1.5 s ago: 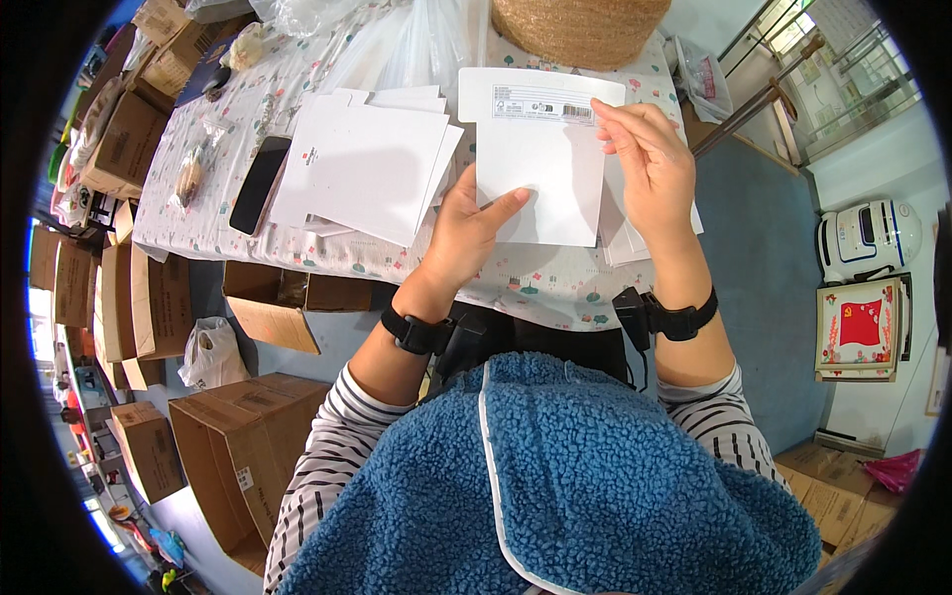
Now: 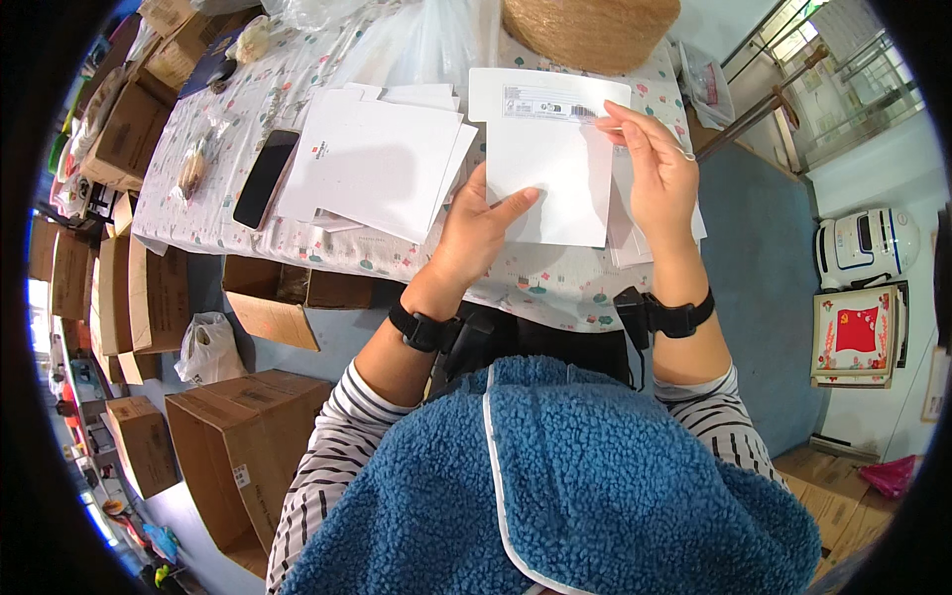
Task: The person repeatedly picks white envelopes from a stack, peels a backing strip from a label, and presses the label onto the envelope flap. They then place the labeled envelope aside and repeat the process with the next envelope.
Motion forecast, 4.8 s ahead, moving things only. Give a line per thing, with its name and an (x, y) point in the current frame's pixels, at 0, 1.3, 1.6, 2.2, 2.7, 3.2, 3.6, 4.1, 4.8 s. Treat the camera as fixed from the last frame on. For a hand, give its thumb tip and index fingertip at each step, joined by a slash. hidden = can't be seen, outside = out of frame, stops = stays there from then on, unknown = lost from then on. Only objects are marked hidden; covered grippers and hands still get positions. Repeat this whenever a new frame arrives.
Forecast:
white envelope card with barcode label: (549, 156) (547, 164) (559, 174) (557, 172) stops
thin metal needle tool: (649, 140) (596, 152) (585, 142) (594, 134) (584, 139) (577, 145) (572, 147) (647, 108) (623, 107)
left hand: (535, 191)/(524, 163) (536, 197)/(515, 146) (540, 208)/(502, 134) stops
right hand: (629, 123)/(608, 106) (576, 140)/(556, 123) (566, 128)/(549, 107) (565, 126)/(551, 104) (559, 129)/(546, 108) (559, 137)/(538, 119) (555, 142)/(536, 120) (631, 96)/(612, 80) (606, 94)/(597, 79)

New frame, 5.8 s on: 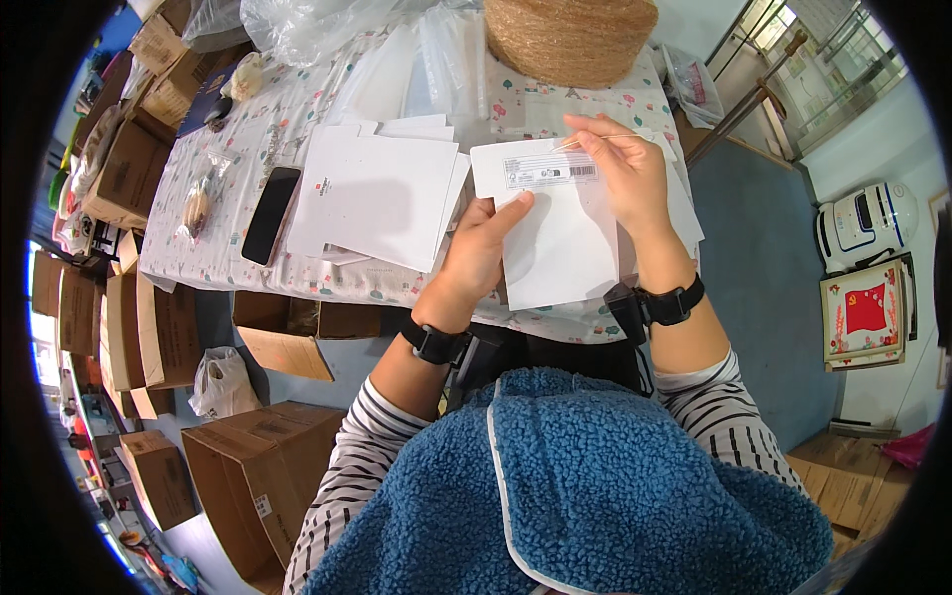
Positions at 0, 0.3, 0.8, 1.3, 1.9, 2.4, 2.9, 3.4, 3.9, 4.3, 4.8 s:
white envelope card with barcode label: (553, 220) (552, 223) (555, 227) (551, 232) (550, 230) (547, 224) (552, 213) (549, 219) (556, 182) (548, 191) (544, 193)
thin metal needle tool: (595, 140) (589, 141) (584, 146) (596, 142) (582, 146) (628, 136) hidden hidden hidden hidden hidden
left hand: (528, 196)/(533, 169) (536, 202)/(542, 184) (538, 206)/(542, 186) (539, 212)/(541, 186) (540, 210)/(527, 159) (528, 203)/(527, 171) (529, 195)/(544, 164) (520, 193)/(538, 153) (528, 186)/(536, 177) (520, 194)/(532, 184) (519, 194)/(528, 184)
right hand: (583, 132)/(567, 121) (574, 136)/(560, 125) (575, 140)/(562, 129) (566, 146)/(563, 138) (554, 149)/(566, 145) (629, 132)/(621, 123) (603, 174)/(586, 181) (598, 182)/(582, 188) (607, 163)/(594, 167) (580, 172)/(565, 163) (577, 169)/(560, 155)

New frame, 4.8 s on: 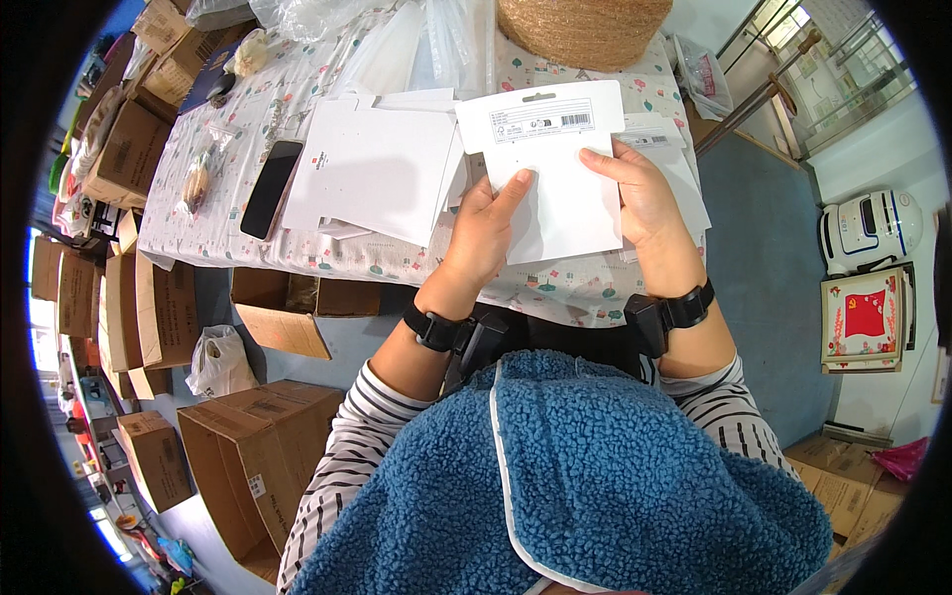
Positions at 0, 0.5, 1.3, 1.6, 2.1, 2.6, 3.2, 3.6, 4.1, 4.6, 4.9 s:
white envelope card with barcode label: (552, 171) (569, 174) (565, 172) (620, 147) (642, 164) (647, 177) stops
white envelope card with barcode label: (373, 168) (373, 168) (373, 168) (373, 168) (373, 168) (362, 156) (344, 178) (386, 155) (625, 184) (598, 137) (568, 111)
left hand: (526, 172)/(535, 162) (541, 184)/(542, 161) (533, 177)/(540, 157) (542, 215)/(549, 189) (436, 187)/(378, 157) (446, 158)/(377, 160) (323, 196)/(277, 196) (368, 168)/(344, 156) (594, 228)/(608, 210) (584, 239)/(616, 218) (551, 189)/(567, 160)
right hand: (586, 149)/(569, 134) (606, 152)/(594, 149) (601, 155)/(591, 151) (653, 133)/(641, 132) (662, 151)/(684, 143) (684, 156)/(690, 152) (705, 139)/(702, 139) (705, 136)/(695, 129) (668, 158)/(652, 159) (676, 154)/(658, 147) (649, 139)/(631, 132)

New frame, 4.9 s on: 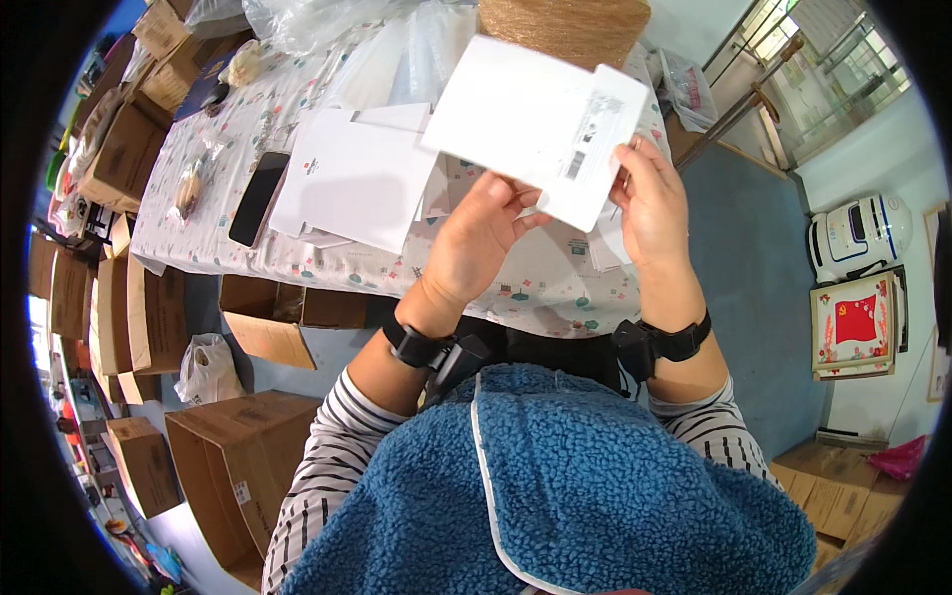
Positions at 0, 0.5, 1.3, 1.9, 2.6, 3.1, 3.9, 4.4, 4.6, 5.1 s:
white envelope card with barcode label: (533, 122) (478, 147) (456, 148) (443, 140) (644, 178) (618, 192) (597, 197) stops
white envelope card with barcode label: (357, 178) (357, 178) (357, 178) (357, 178) (357, 178) (342, 168) (333, 182) (354, 186) (352, 185) (409, 165)
left hand: (521, 198)/(538, 171) (532, 208)/(529, 173) (509, 190)/(509, 159) (507, 183)/(507, 159) (428, 239)/(411, 196) (400, 234)/(386, 211) (392, 227)/(365, 201) (321, 194)/(275, 192) (311, 187)/(271, 181) (358, 171)/(333, 159)
right hand: (620, 149)/(603, 142) (567, 176)/(562, 169) (558, 181)/(546, 184) (553, 167)/(551, 167) (684, 115)/(673, 125) (662, 129)/(675, 129) (582, 145)/(576, 142) (440, 179)/(450, 149) (436, 180)/(447, 148) (573, 167)/(559, 173)

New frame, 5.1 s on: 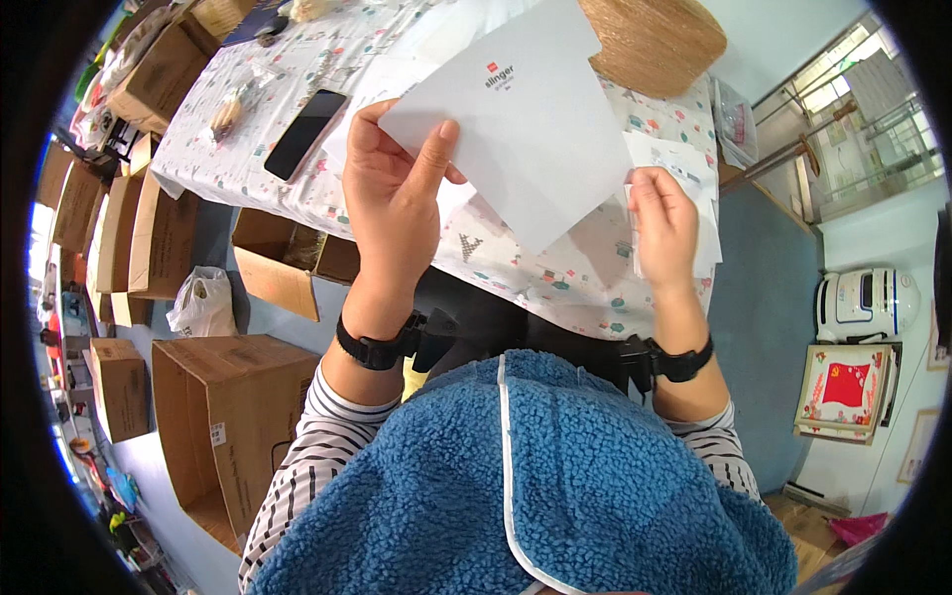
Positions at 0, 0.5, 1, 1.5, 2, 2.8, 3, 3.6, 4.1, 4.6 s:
white envelope card with barcode label: (513, 126) (504, 115) (593, 131) (617, 183) (619, 154) (611, 144) (611, 144) (611, 144) (603, 144) (596, 141)
thin metal needle tool: hidden hidden (703, 204) (708, 207) (706, 211) (639, 185) (638, 185) (616, 173) (645, 178) (626, 187)
left hand: (442, 121)/(414, 104) (443, 127)/(412, 111) (495, 158)/(502, 134) (557, 228)/(586, 199) (582, 192)/(568, 137) (581, 195)/(576, 148) stops
right hand: (638, 172)/(622, 175) (598, 188)/(592, 174) (678, 177)/(649, 187) (694, 186)/(673, 175) (686, 177)/(668, 164) (613, 166)/(614, 147) (612, 166)/(613, 149) (604, 164)/(606, 158) (613, 166)/(614, 160) (604, 176)/(606, 172)

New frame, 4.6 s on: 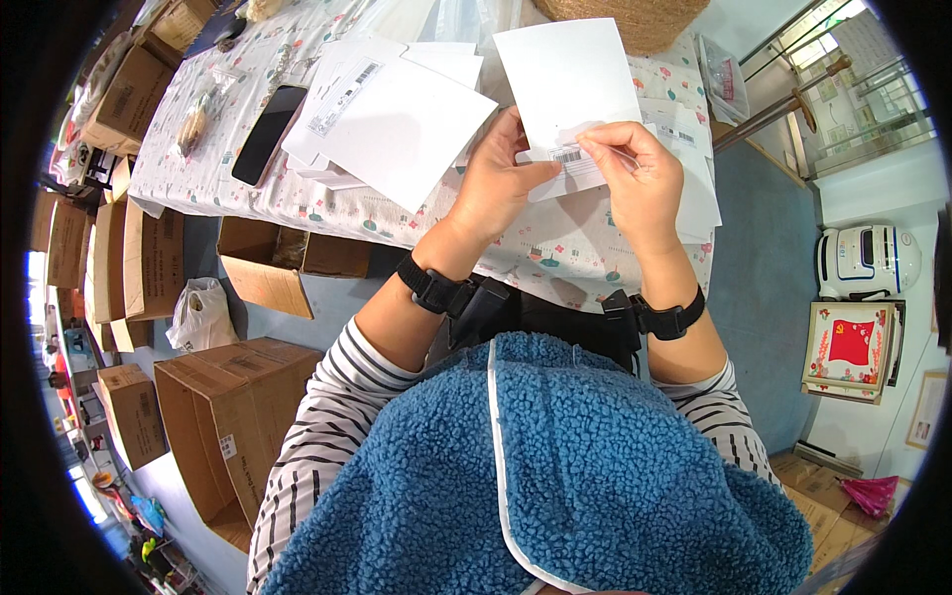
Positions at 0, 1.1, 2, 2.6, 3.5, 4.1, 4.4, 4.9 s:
thin metal needle tool: (613, 152) (618, 141) (659, 122) (667, 127) (686, 135) (668, 136) (667, 139) (656, 161)
left hand: (559, 166)/(550, 111) (559, 164)/(550, 114) (558, 164)/(552, 112) (555, 165)/(551, 112) (550, 163)/(544, 110) (549, 162)/(544, 114) (560, 158)/(548, 114) (555, 147)/(539, 116)
right hand: (587, 141)/(589, 137) (605, 134)/(609, 134) (645, 115)/(648, 114) (644, 117)/(639, 110) (657, 131)/(648, 130) (644, 133)/(638, 133) (643, 135)/(633, 135) (625, 158)/(618, 159)

